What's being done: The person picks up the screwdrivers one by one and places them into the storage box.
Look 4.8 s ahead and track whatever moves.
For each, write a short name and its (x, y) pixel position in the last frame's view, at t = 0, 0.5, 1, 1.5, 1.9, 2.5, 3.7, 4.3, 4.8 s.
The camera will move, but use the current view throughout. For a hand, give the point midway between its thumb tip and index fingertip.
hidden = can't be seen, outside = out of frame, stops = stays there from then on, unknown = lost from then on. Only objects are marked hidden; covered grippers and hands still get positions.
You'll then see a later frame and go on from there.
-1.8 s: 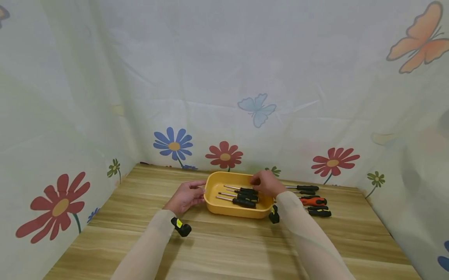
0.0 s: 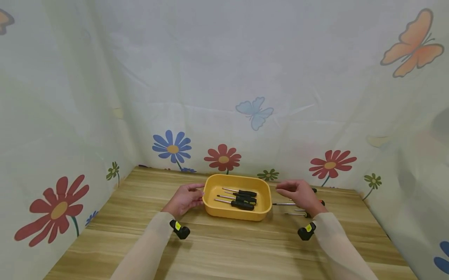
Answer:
right hand: (271, 188) (282, 191) (294, 199) (308, 203) (313, 205) (314, 208) (309, 213) stops

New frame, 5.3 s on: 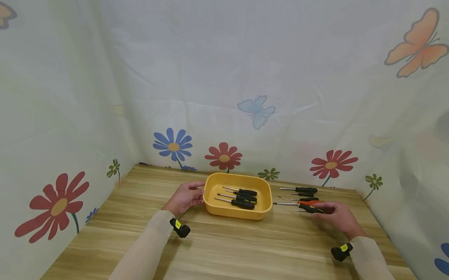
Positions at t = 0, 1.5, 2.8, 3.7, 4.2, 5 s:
black and dark green screwdriver: (303, 207) (268, 198) (237, 202) stops
right hand: (305, 209) (270, 198) (246, 201) (243, 203) stops

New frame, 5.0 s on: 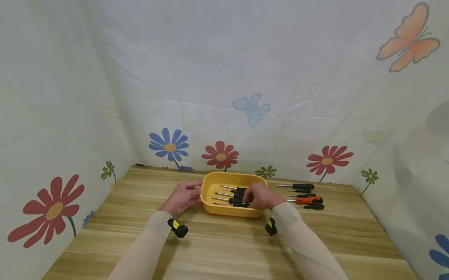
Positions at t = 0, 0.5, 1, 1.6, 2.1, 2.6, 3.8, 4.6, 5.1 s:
right hand: (241, 204) (242, 205) (242, 205) (243, 200) (250, 193) (264, 191) (292, 198) (306, 202) (308, 202)

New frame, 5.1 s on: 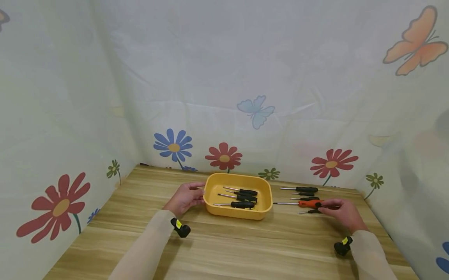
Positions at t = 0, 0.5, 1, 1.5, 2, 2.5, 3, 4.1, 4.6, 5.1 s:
small black screwdriver with yellow markings: (311, 212) (310, 209) (308, 208) (309, 209) (308, 208) (308, 206) (297, 201) (273, 199) (261, 198) (251, 197)
right hand: (312, 205) (312, 206) (310, 209) (310, 212) (308, 210) (305, 206) (300, 201) (276, 199) (263, 198) (254, 196)

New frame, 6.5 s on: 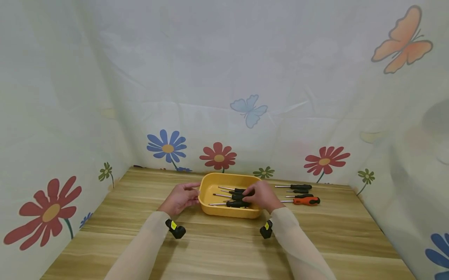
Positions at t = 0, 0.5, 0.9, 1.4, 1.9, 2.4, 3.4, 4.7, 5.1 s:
right hand: (238, 197) (238, 198) (239, 198) (239, 198) (244, 193) (252, 189) (272, 183) (299, 192) (299, 195)

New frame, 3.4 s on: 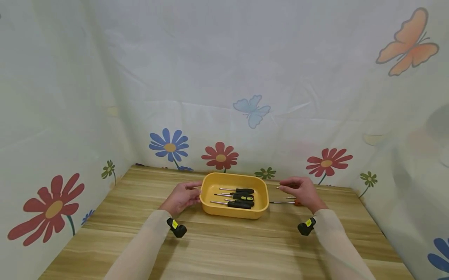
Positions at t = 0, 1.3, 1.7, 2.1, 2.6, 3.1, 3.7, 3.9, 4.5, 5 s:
right hand: (273, 184) (300, 193) (301, 196) (300, 200) (301, 203) (301, 203) (300, 203) (300, 203) (301, 204) (304, 202)

